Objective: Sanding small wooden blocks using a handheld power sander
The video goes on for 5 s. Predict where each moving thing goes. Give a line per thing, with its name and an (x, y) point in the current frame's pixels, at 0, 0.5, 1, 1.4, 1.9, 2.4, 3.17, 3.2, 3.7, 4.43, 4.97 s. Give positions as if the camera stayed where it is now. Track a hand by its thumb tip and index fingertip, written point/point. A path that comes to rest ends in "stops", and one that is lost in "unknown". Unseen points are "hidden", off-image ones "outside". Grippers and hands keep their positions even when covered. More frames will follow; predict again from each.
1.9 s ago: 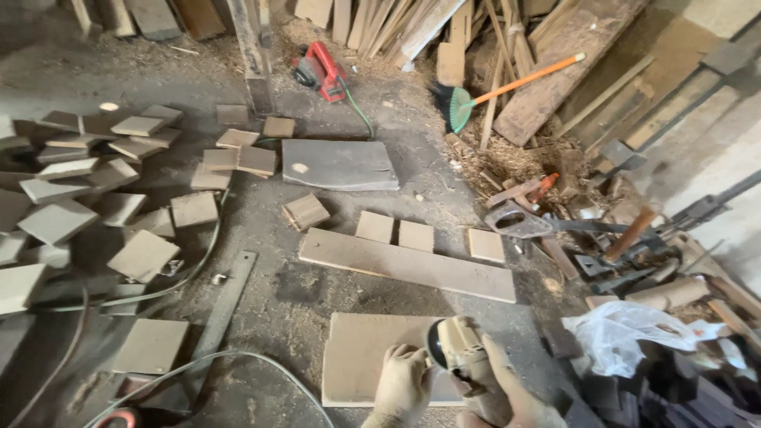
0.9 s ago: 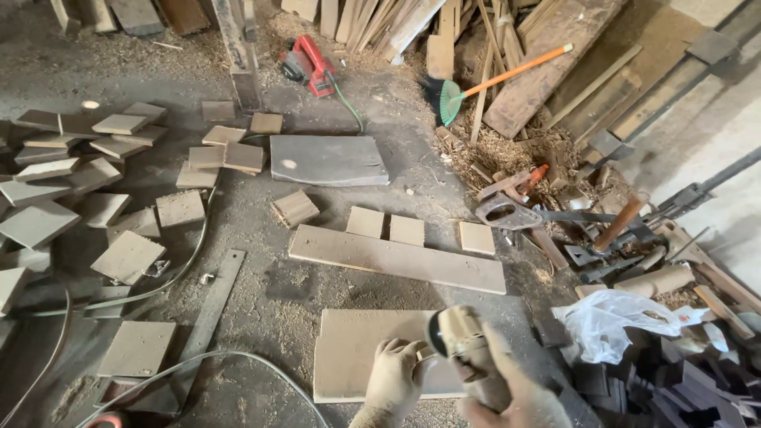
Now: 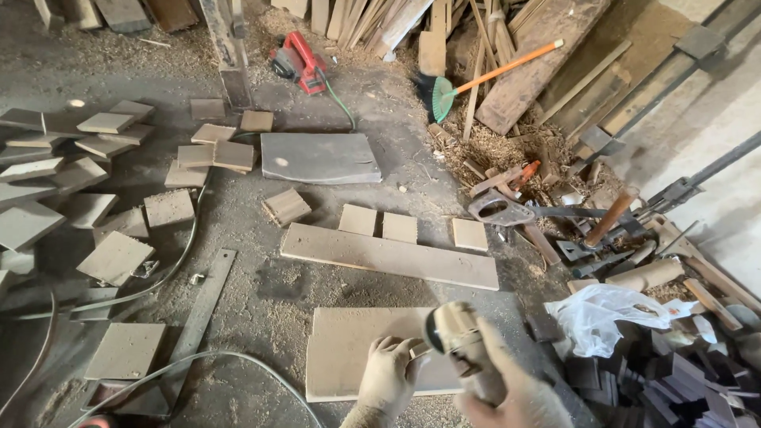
dusty handheld power sander: (464, 344) (454, 345) (525, 342) (524, 360) (497, 354) (453, 359) (463, 356) (471, 354) (518, 363) (500, 355) (456, 367)
small square wooden block: (420, 354) (415, 355) (432, 344) (436, 349) (431, 357) (417, 369) (420, 360) (423, 359) (435, 353) (438, 359) (420, 374)
left hand: (421, 356)/(425, 348) (422, 353)/(424, 350) (422, 355)/(423, 346) (430, 356)/(434, 351) (423, 369)/(423, 359) (430, 363)/(424, 364) (422, 365)/(420, 358) (423, 365)/(419, 357) (416, 368)/(420, 353) (425, 374)/(421, 367) (425, 368)/(422, 371)
right hand: (466, 391)/(480, 323) (457, 400)/(474, 317) (511, 398)/(548, 328) (514, 422)/(550, 348) (491, 408)/(519, 335) (459, 415)/(469, 340) (463, 409)/(481, 328) (471, 408)/(491, 327) (510, 417)/(545, 345) (496, 409)/(522, 334) (471, 395)/(465, 346)

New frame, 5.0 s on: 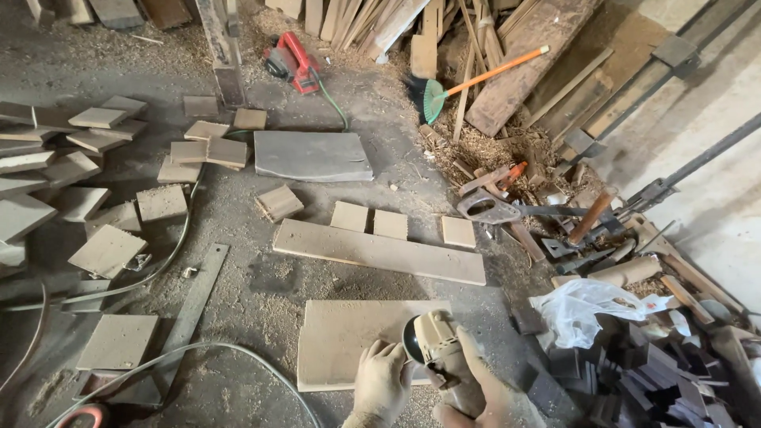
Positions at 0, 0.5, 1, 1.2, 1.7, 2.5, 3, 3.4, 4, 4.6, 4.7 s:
dusty handheld power sander: (444, 353) (452, 348) (472, 340) (438, 353) (513, 340) (489, 349) (459, 349) (460, 352) (515, 359) (516, 366) (518, 372)
small square wooden block: (409, 363) (412, 359) (420, 350) (410, 365) (428, 345) (422, 350) (412, 356) (413, 358) (429, 352) (430, 340) (434, 346)
left hand: (414, 357)/(411, 359) (415, 358)/(410, 351) (416, 358)/(410, 353) (410, 359)/(409, 358) (413, 359)/(407, 351) (411, 365)/(411, 356) (413, 362)/(413, 356) (411, 362)/(409, 358) (411, 364)/(412, 351) (419, 357)/(417, 345) (418, 358)/(418, 348)
right hand: (457, 380)/(452, 334) (452, 402)/(459, 327) (464, 392)/(491, 307) (460, 361)/(445, 328) (497, 389)/(534, 323) (483, 400)/(512, 328) (457, 400)/(477, 325) (461, 406)/(480, 326) (503, 404)/(528, 338) (505, 418)/(537, 349) (509, 423)/(537, 352)

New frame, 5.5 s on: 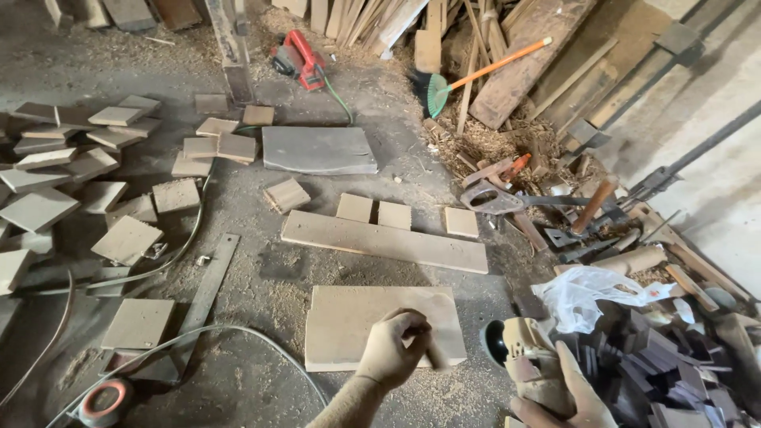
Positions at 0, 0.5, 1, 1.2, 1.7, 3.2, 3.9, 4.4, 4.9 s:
dusty handheld power sander: (531, 361) (491, 343) (452, 326) (453, 323) (418, 321) (440, 335) (433, 339) (489, 336) (495, 354)
small square wooden block: (430, 348) (411, 332) (412, 332) (413, 329) (405, 334) (407, 331) (406, 332) (418, 334) (413, 332)
left hand: (425, 333)/(426, 333) (407, 371)/(388, 340) (407, 381)/(406, 346) (411, 384)/(407, 342) (404, 379)/(404, 348) (401, 384)/(408, 350) (401, 390)/(409, 355) (415, 380)/(408, 353) (441, 365)/(394, 334)
right hand: (519, 413)/(555, 347) (477, 390)/(509, 329) (444, 362)/(468, 307) (443, 361)/(463, 300) (418, 358)/(438, 297) (436, 376)/(463, 309) (429, 379)/(457, 314) (476, 376)/(511, 320) (484, 398)/(509, 335)

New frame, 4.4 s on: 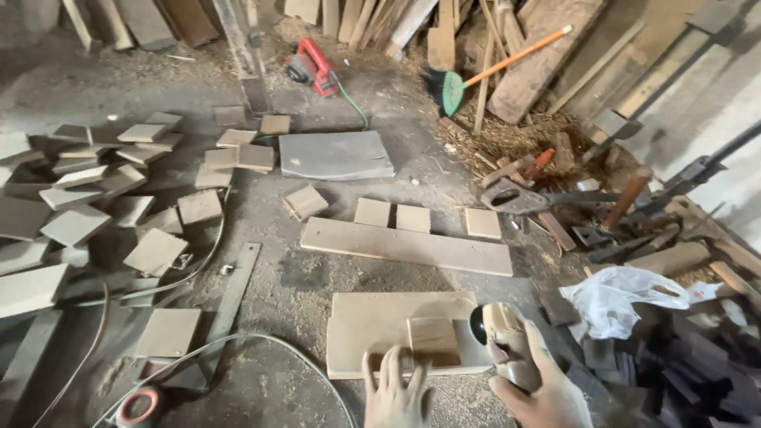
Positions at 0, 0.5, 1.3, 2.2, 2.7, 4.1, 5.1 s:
dusty handheld power sander: (507, 344) (514, 362) (488, 341) (425, 320) (458, 329) (536, 379) (474, 333)
left hand: (432, 389)/(424, 361) (459, 373)/(409, 341) (453, 401)/(423, 346) (432, 382)/(424, 355) (439, 389)/(431, 355) (439, 349)/(426, 300) (427, 385)/(436, 361)
right hand: (494, 386)/(529, 326) (503, 408)/(527, 342) (476, 379)/(511, 319) (425, 361)/(442, 296) (451, 370)/(478, 302) (550, 375)/(542, 358) (469, 370)/(493, 314)

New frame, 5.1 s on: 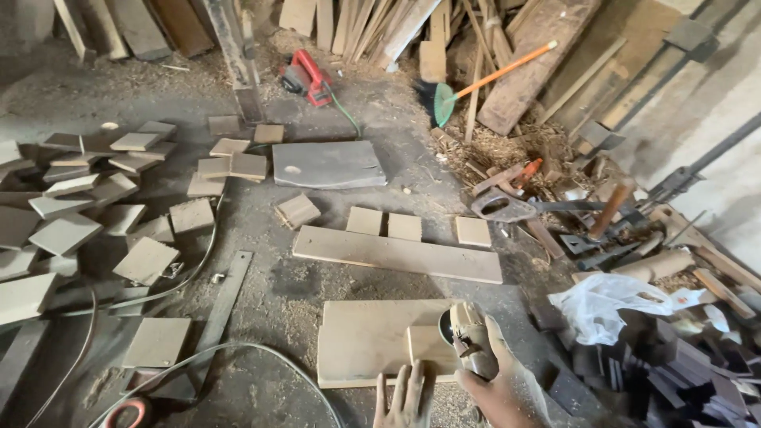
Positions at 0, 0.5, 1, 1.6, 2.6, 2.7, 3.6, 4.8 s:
dusty handheld power sander: (471, 340) (426, 336) (461, 343) (454, 355) (485, 376) (503, 385) (495, 363) (422, 321)
small square wooden block: (432, 350) (424, 350) (430, 346) (425, 349) (431, 353) (431, 351) (410, 332) (402, 330)
left hand: (423, 392)/(432, 368) (429, 400)/(427, 370) (449, 415)/(430, 370) (448, 415)/(429, 369) (417, 369)/(398, 346) (417, 363)/(404, 338) (432, 395)/(409, 350) (421, 397)/(406, 351)
right hand: (466, 377)/(489, 320) (428, 374)/(446, 307) (457, 385)/(484, 322) (455, 397)/(476, 326) (479, 420)/(498, 345) outside/(517, 355) (486, 412)/(505, 341) (416, 356)/(445, 295)

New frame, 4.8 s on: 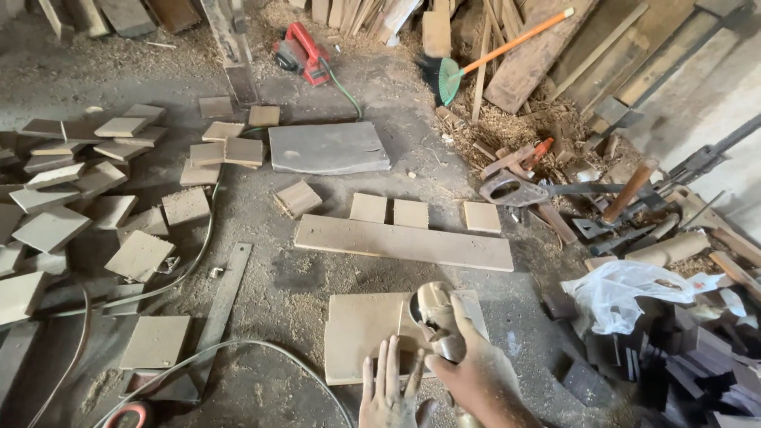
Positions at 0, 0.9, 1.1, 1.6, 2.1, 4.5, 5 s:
dusty handheld power sander: (439, 319) (459, 323) (496, 340) (586, 419) outside hidden hidden
small square wooden block: (415, 326) (420, 326) (423, 328) (423, 326) (444, 299) hidden hidden
left hand: (436, 394)/(420, 348) (437, 393)/(426, 349) (437, 392)/(424, 347) (436, 347)/(401, 333) (437, 329)/(409, 285) (470, 412)/(472, 408) (431, 343)/(415, 319)
right hand: (433, 356)/(462, 291) (457, 365)/(484, 297) (492, 374)/(523, 310) outside/(611, 401) outside/(634, 412) unknown

